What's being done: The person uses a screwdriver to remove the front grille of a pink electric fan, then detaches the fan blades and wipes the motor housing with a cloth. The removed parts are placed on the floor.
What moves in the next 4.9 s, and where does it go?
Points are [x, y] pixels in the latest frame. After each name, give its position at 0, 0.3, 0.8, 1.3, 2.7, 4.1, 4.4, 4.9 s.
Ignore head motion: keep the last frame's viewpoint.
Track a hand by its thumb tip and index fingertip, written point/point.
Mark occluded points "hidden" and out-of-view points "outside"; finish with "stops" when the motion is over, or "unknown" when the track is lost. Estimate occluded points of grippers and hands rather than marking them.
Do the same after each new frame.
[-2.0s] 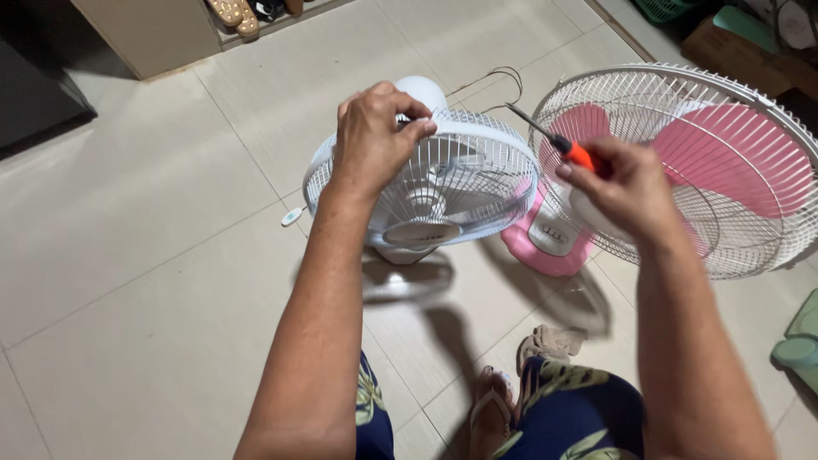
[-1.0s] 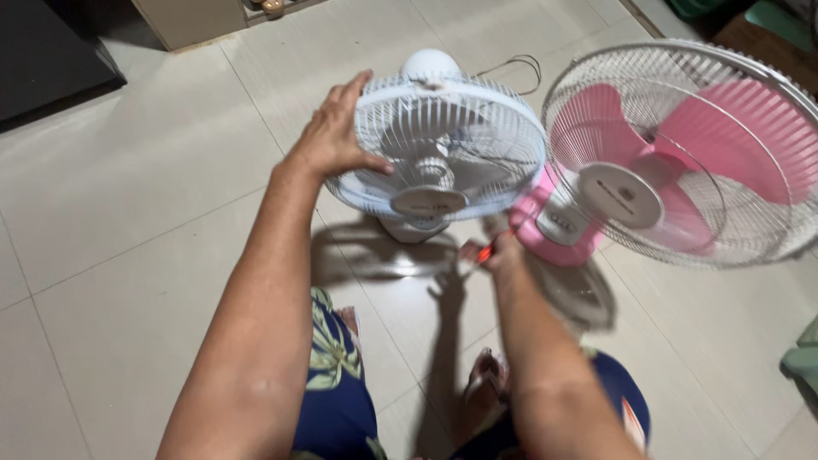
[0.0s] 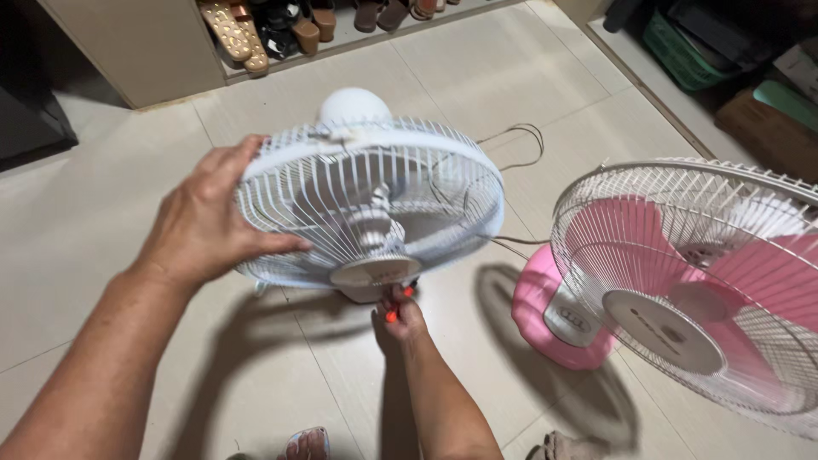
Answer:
orange-handled screwdriver: [397, 307] [453, 331] [790, 436] [751, 416] outside [633, 277] [591, 278] [559, 284]
white electric fan: [371, 217] [350, 213] stops
pink electric fan: [684, 294] [684, 294] [684, 294] [699, 289] [717, 373] [711, 357] stops
left hand: [305, 257]/[262, 142] [285, 267]/[223, 136] [617, 336]/[575, 193] [647, 258]/[596, 134] [628, 339]/[576, 225] [523, 268]/[526, 260] stops
right hand: [395, 279]/[388, 278] [460, 311]/[455, 307] [788, 407]/[762, 402] [763, 402]/[748, 377] outside [641, 291]/[662, 286] [591, 286]/[609, 287] [567, 306]/[579, 300]

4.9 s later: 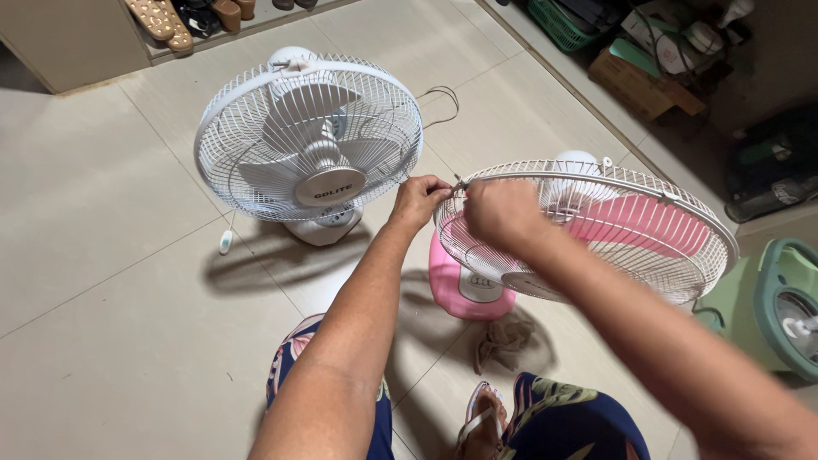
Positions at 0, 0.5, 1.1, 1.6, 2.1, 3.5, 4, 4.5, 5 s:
orange-handled screwdriver: [468, 188] [478, 189] [473, 183] [498, 155] [601, 136] [695, 294] [716, 310] [702, 284] [710, 302]
pink electric fan: [569, 238] [570, 238] [566, 237] [567, 236] [563, 240] [559, 241] [543, 239] [563, 234] [601, 244]
left hand: [449, 193]/[448, 190] [450, 193]/[449, 189] [447, 192]/[447, 188] [447, 194]/[447, 190] [467, 167]/[454, 191] [525, 171]/[515, 155] [561, 175]/[579, 164] [709, 295]/[728, 277] [710, 296]/[721, 277]
right hand: [473, 201]/[481, 199] [479, 195]/[485, 204] [480, 181]/[489, 186] [498, 179]/[501, 185] [597, 152]/[615, 147] [669, 286]/[661, 283] [686, 297]/[674, 294] [679, 269]/[674, 287] [703, 289]/[691, 302]

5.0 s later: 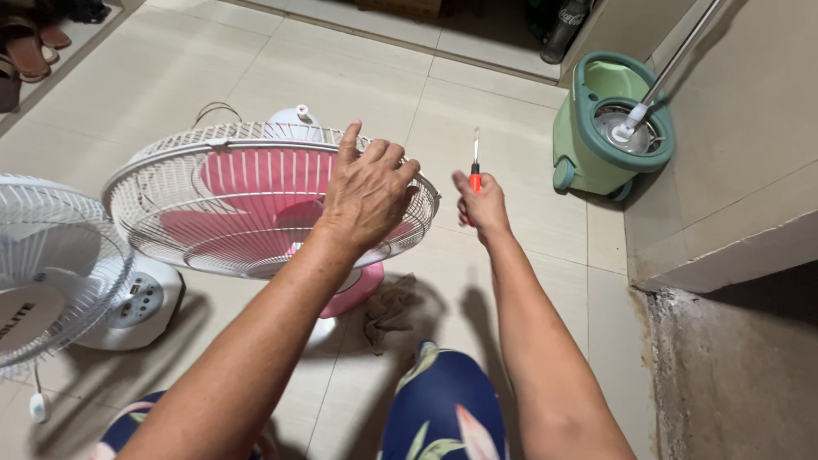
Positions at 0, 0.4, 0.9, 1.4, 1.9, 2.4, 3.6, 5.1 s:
orange-handled screwdriver: [476, 178] [446, 195] [443, 199] [444, 198] [443, 202] [451, 206] hidden [174, 331]
left hand: [415, 190]/[413, 167] [415, 180]/[413, 173] [414, 173]/[414, 172] [410, 173]/[409, 176] [411, 179]/[408, 179] [411, 176]/[407, 178] [400, 179]/[399, 185] [118, 173]/[122, 159]
right hand: [461, 170]/[464, 186] [449, 200]/[443, 196] [440, 193]/[441, 206] [445, 194]/[450, 208] [445, 196]/[450, 218] [449, 192]/[451, 220] [430, 189]/[470, 213] [147, 299]/[146, 304]

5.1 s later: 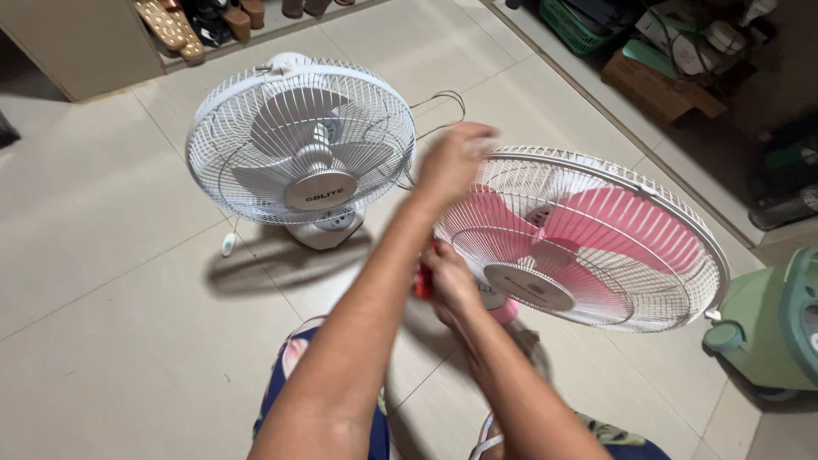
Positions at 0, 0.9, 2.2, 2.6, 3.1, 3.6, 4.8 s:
orange-handled screwdriver: [423, 280] [443, 231] [564, 97] [460, 177] [467, 185] hidden [446, 236]
pink electric fan: [562, 245] [545, 240] [529, 250] [532, 251] [522, 254] [519, 253] [565, 241]
left hand: [487, 152]/[488, 142] [549, 181]/[550, 189] [566, 196]/[553, 169] [614, 246]/[608, 193] [613, 251]/[608, 203] [610, 262]/[600, 194] [561, 208]/[556, 153]
right hand: [425, 245]/[415, 246] [437, 248]/[440, 242] [571, 108]/[561, 92] [463, 176]/[479, 179] [445, 193]/[477, 185] [443, 202]/[473, 192] [436, 255]/[432, 258]

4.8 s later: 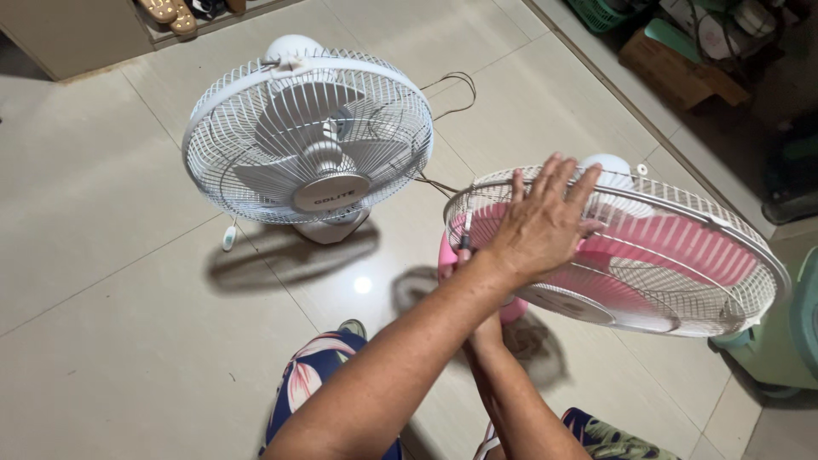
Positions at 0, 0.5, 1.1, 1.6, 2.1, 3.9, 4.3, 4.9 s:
orange-handled screwdriver: [464, 243] [461, 241] [436, 251] [802, 243] [772, 238] [558, 332] [542, 320] [539, 320]
pink electric fan: [601, 256] [598, 251] [601, 254] [585, 257] [601, 252] [539, 239] [543, 242] [576, 251]
left hand: [602, 224]/[598, 160] [603, 225]/[596, 168] [606, 233]/[596, 172] [462, 170]/[458, 167] [464, 184]/[464, 187] [417, 185]/[417, 186] [421, 181]/[416, 180] [621, 195]/[625, 176]
right hand: [453, 264]/[448, 265] [453, 254]/[445, 267] [431, 260]/[426, 264] [736, 236]/[736, 229] [731, 229]/[737, 230] [574, 311]/[570, 316] [568, 304]/[560, 293] [571, 293]/[561, 283]

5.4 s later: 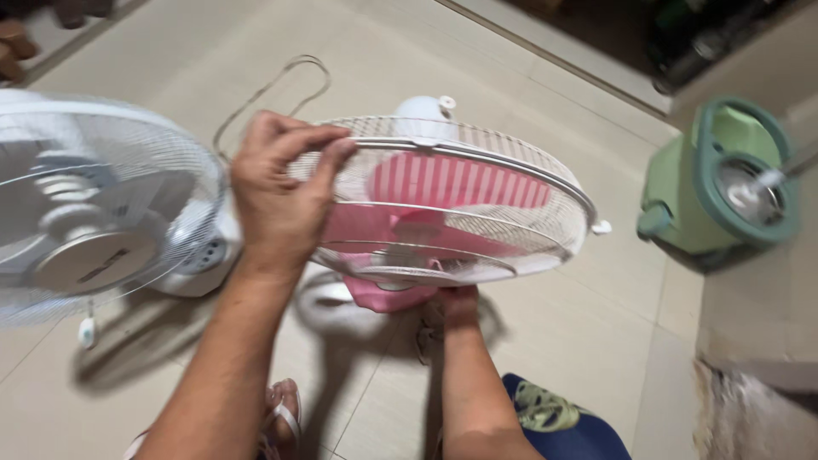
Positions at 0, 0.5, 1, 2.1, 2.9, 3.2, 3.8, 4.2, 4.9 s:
orange-handled screwdriver: [447, 289] [432, 302] [417, 315] [428, 303] [432, 312] [434, 312] [438, 317] stops
pink electric fan: [422, 215] [398, 213] [395, 205] [409, 211] [404, 213] [404, 209] [383, 214] [393, 210] [392, 212]
left hand: [351, 145]/[343, 128] [325, 143]/[316, 134] [318, 139]/[309, 133] [345, 158]/[333, 151] [340, 161]/[330, 156] [336, 166]/[324, 160] [458, 226]/[478, 192] [527, 224]/[525, 182] [511, 233]/[510, 189]
right hand: [468, 252]/[454, 243] [474, 266]/[461, 254] [431, 290]/[428, 285] [465, 266]/[450, 264] [456, 268]/[451, 266] [454, 266]/[451, 266] [462, 262]/[452, 266] [452, 265]/[452, 257] [472, 259]/[459, 249]

